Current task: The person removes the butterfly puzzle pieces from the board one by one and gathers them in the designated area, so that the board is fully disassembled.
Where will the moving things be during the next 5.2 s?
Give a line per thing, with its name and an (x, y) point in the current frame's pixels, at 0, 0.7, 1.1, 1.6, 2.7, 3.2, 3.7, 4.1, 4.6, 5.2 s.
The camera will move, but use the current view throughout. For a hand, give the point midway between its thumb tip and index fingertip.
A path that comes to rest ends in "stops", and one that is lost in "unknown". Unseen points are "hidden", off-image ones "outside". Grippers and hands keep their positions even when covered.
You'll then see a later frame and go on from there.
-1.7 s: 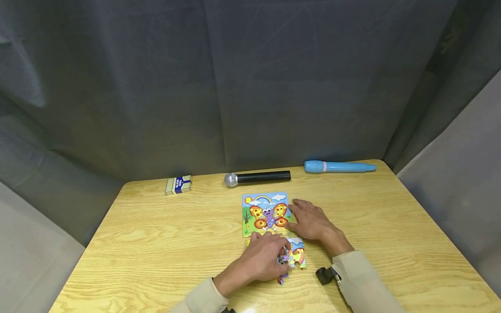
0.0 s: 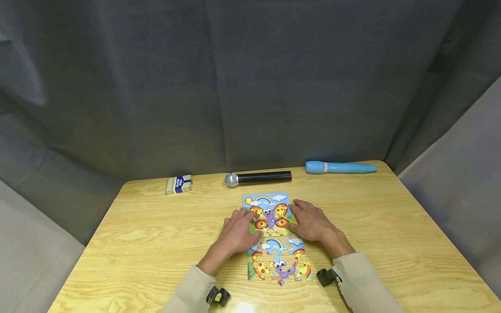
green grass corner puzzle piece: (253, 229) (253, 229) (253, 229) (252, 225) (252, 226) (253, 226) (253, 231) (254, 248) (258, 270) (259, 294)
left hand: (268, 224) (261, 220) (261, 222) (260, 224) (258, 224) (257, 218) (258, 223) (260, 240) (264, 260) (263, 281)
right hand: (294, 212) (283, 219) (282, 225) stops

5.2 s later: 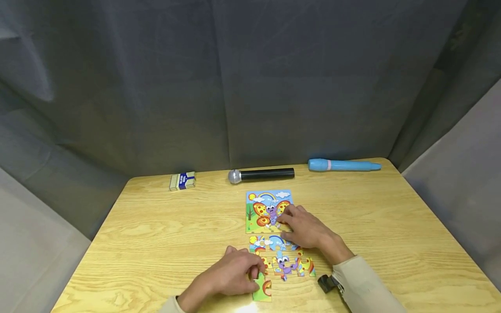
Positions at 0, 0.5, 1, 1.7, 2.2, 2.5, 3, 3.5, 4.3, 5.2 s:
purple butterfly body puzzle piece: (272, 223) (272, 223) (272, 223) (272, 223) (272, 223) (273, 221) (273, 221) (272, 222) (278, 253) (288, 284)
left hand: (266, 277) (266, 274) (271, 242) (271, 222) (274, 218) (274, 219) (274, 218) (274, 216) (279, 247) (287, 276)
right hand: (285, 225) (285, 225) (286, 225) (291, 218) (296, 217) stops

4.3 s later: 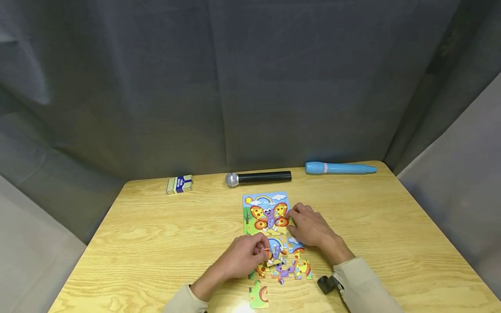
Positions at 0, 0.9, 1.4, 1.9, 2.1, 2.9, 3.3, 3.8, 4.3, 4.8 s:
purple butterfly body puzzle piece: (275, 256) (285, 286) (285, 294) stops
left hand: (275, 250) (283, 279) (282, 280) (281, 249) (275, 235) (279, 223) (283, 221) (283, 222) (284, 216) (286, 216)

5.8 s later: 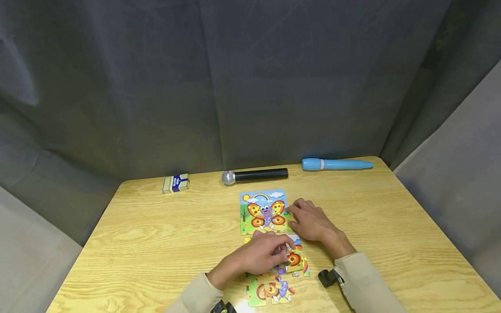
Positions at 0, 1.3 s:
orange lower wing corner puzzle piece: (294, 261) (302, 294)
left hand: (297, 248) (307, 273)

